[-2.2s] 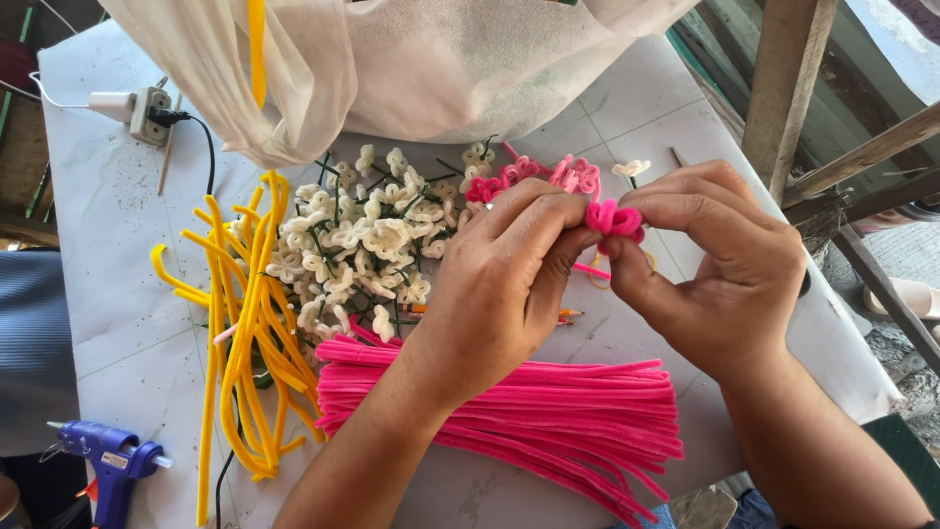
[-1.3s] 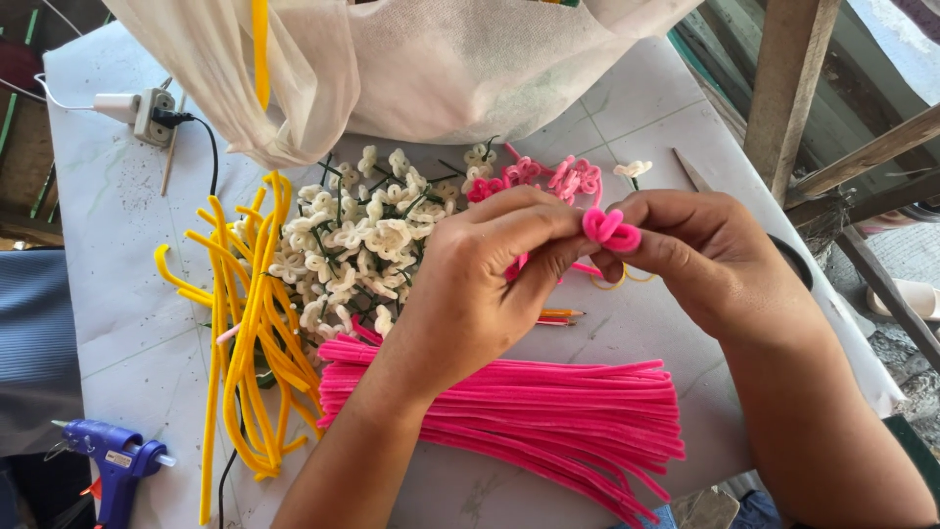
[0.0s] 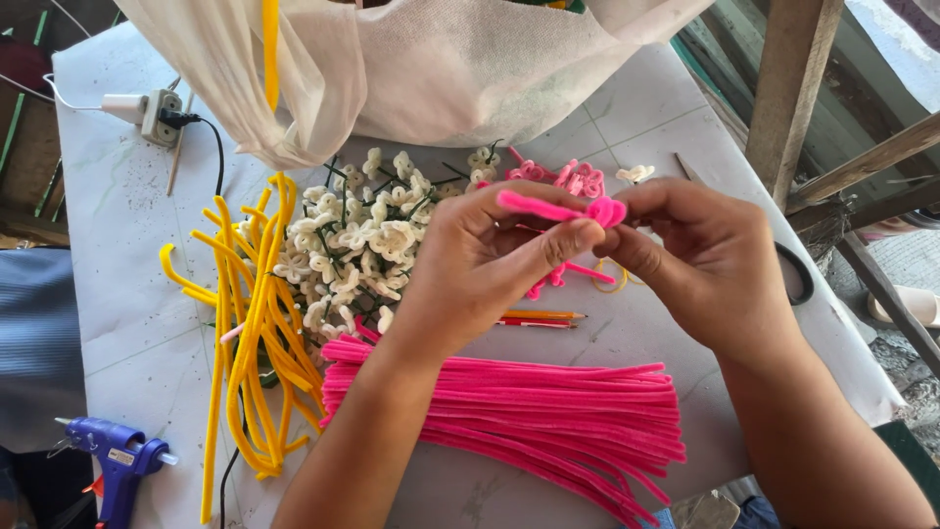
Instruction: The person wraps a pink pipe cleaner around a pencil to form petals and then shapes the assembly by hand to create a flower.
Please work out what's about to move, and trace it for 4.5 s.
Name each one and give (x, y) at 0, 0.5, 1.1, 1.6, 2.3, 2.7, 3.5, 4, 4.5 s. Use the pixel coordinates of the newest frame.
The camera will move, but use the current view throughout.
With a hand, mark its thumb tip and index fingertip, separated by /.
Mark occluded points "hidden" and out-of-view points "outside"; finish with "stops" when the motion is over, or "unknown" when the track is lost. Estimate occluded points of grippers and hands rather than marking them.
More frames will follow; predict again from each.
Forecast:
pink pipe cleaner flower: (602, 213) (617, 247) (602, 225) (615, 250) (618, 237) (605, 233) (596, 238) (611, 247) (595, 228)
left hand: (591, 238)/(593, 210) (608, 264)/(600, 263) (591, 237)/(585, 249) (597, 257)/(602, 249) (601, 238)/(616, 241) (588, 232)/(547, 267) (592, 250)/(574, 255) (604, 256)/(604, 252) (598, 234)/(581, 259)
right hand: (602, 236)/(599, 221) (623, 267)/(596, 273) (620, 241)/(620, 234) (609, 254)/(618, 245) (627, 252)/(588, 267) (592, 240)/(607, 257) (592, 262)/(594, 245) (645, 264)/(590, 284) (599, 243)/(620, 261)

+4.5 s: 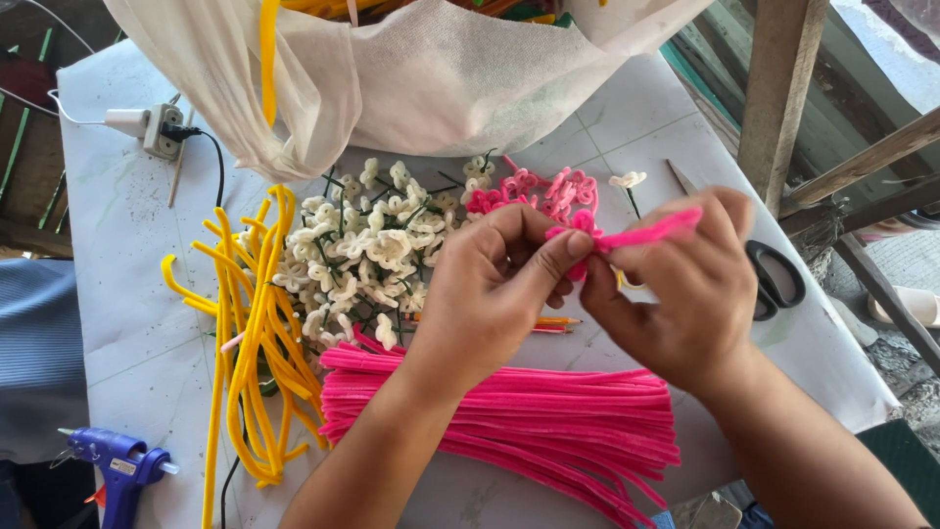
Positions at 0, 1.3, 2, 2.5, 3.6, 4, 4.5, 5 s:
pink pipe cleaner flower: (583, 235) (575, 226) (602, 293) (578, 226) (585, 224) (587, 217) (604, 230) (605, 233)
left hand: (585, 241)/(570, 265) (569, 244)/(567, 214) (600, 296)/(599, 286) (579, 242)/(575, 225) (564, 235)/(556, 256) (571, 233)/(566, 255) (591, 243)/(582, 275) (588, 242)/(589, 247)
right hand: (588, 249)/(609, 267) (594, 254)/(590, 236) (607, 282)/(609, 289) (591, 257)/(592, 239) (595, 246)/(598, 231) (598, 241)/(600, 216) (617, 246)/(623, 226) (612, 245)/(613, 231)

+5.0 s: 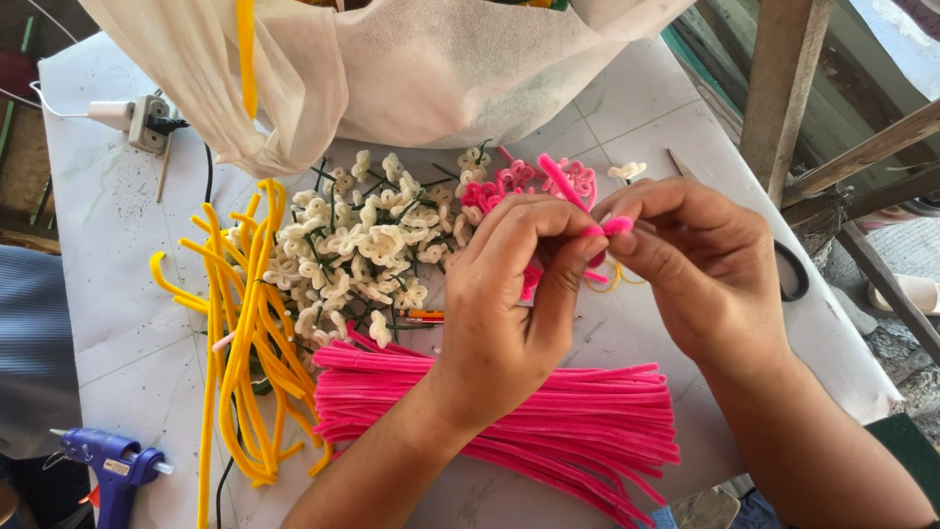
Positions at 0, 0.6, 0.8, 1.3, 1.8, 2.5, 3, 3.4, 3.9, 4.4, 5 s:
pink pipe cleaner flower: (608, 226) (592, 211) (600, 218) (601, 242) (601, 262) (595, 234) (598, 264) (591, 231) (589, 264) (600, 240) (584, 259)
left hand: (590, 236)/(591, 241) (589, 234)/(583, 211) (587, 231)/(587, 223) (595, 256)/(594, 246) (595, 281)/(591, 278) (589, 251)/(585, 250) (589, 277)/(586, 283) (576, 240)/(567, 223) (587, 284)/(590, 275) (581, 250)/(574, 256) (585, 272)/(580, 280)
right hand: (614, 238)/(616, 224) (613, 226)/(609, 221) (618, 230)/(619, 227) (618, 244)/(615, 250) (619, 259)/(622, 270) (606, 238)/(607, 242) (606, 260)/(602, 264) (613, 239)/(605, 233) (602, 259)/(606, 265) (617, 241)/(608, 230) (587, 258)/(600, 257)

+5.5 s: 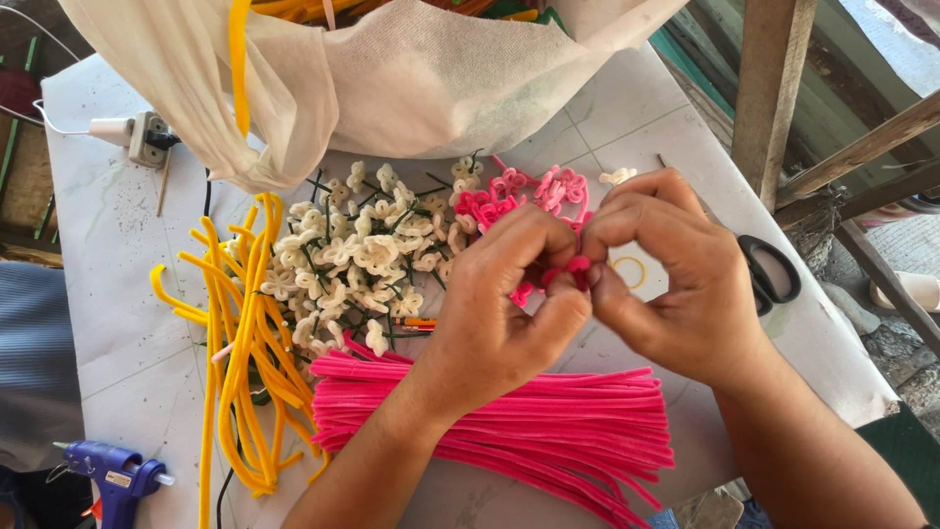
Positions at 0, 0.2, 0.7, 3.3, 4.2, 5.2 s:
pink pipe cleaner flower: (574, 267) (569, 234) (579, 255) hidden hidden hidden
pink pipe cleaner: hidden hidden hidden hidden (528, 299) (611, 241)
bunch of pencils: (420, 323) (420, 323) (420, 323) (420, 323) (420, 323) (559, 240)
left hand: (568, 284)/(562, 289) (557, 244)/(546, 235) (578, 268)/(573, 269) (398, 394)/(399, 379) (370, 374)/(383, 360) (534, 268)/(532, 252)
right hand: (594, 264)/(592, 269) (593, 249)/(597, 242) (590, 258)/(591, 251) (507, 368)/(519, 370) (549, 313)/(519, 307) (624, 242)/(623, 232)

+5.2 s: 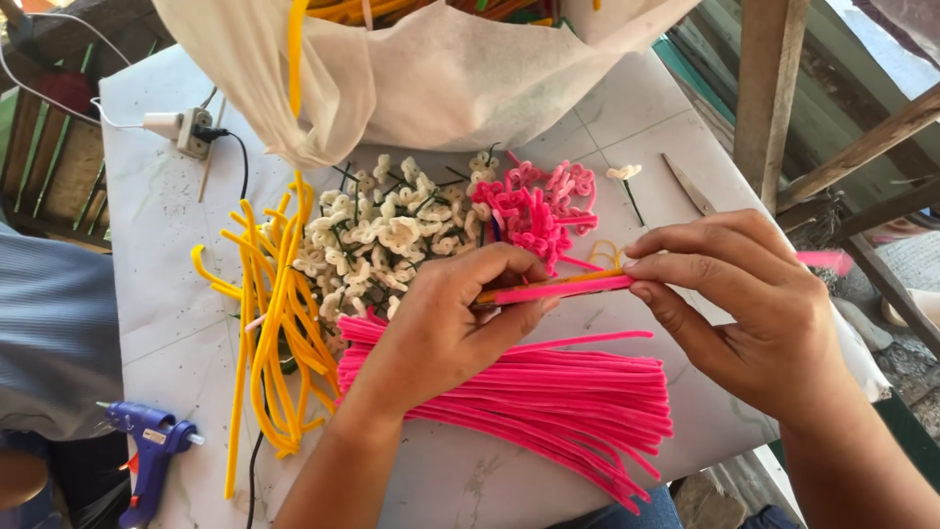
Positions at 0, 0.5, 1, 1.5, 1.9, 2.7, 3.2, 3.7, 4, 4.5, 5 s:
pink pipe cleaner: (624, 281) (624, 286) (618, 304) (618, 302) (562, 268) (602, 183) (571, 189) (578, 196) (656, 290) (592, 189) (639, 183)
bunch of pencils: (573, 284) (582, 294) (603, 307) (608, 309) (625, 181) (609, 165) (599, 170) (625, 183) (719, 303) (672, 172) (690, 156)
left hand: (547, 302)/(545, 286) (575, 305)/(557, 300) (576, 319)/(583, 293) (572, 312)/(574, 302) (530, 224)/(542, 209) (542, 184)/(556, 172) (545, 196)/(549, 183) (543, 202)/(552, 192) (611, 294)/(623, 267) (556, 203)/(570, 180) (564, 243)/(614, 191)
right hand: (637, 283)/(637, 272) (650, 290)/(638, 279) (639, 304)/(632, 295) (646, 305)/(644, 295) (590, 289)/(584, 291) (729, 177)/(673, 163) (653, 259)/(661, 245) (634, 272)/(662, 274) (707, 216)/(671, 210) (607, 215)/(594, 214) (655, 190)/(632, 213)

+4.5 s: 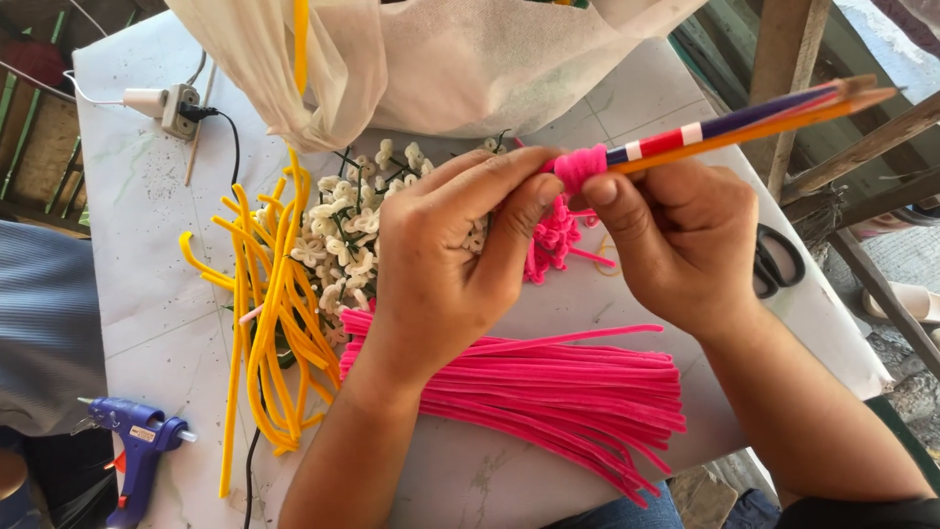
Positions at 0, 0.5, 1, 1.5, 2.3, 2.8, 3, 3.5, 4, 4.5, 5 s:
pink pipe cleaner: (582, 166) (628, 158) (590, 195) (602, 223) (587, 192) (576, 172) (587, 181) (619, 208) (592, 264) (690, 250) (528, 206)
bunch of pencils: (661, 145) (679, 129) (636, 145) (618, 162) (564, 293) (590, 223) (585, 171) (689, 181) (611, 262) (240, 233) (492, 295)
left hand: (547, 178)/(561, 155) (555, 219)/(604, 165) (582, 222)/(588, 186) (595, 233)/(587, 226) (580, 223)/(596, 317) (560, 195)/(583, 175) (586, 220)/(583, 159) (601, 237)/(586, 221) (540, 266)/(538, 268) (194, 303)/(237, 293) (508, 234)/(498, 217)
right hand: (597, 192)/(583, 194) (643, 168)/(620, 193) (603, 220)/(606, 217) (622, 219)/(648, 241) (612, 240)/(637, 209) (592, 183)/(640, 195) (616, 162)/(644, 175) (637, 231)/(616, 255) (627, 283)/(594, 224) (685, 234)/(681, 227) (547, 186)/(546, 189)

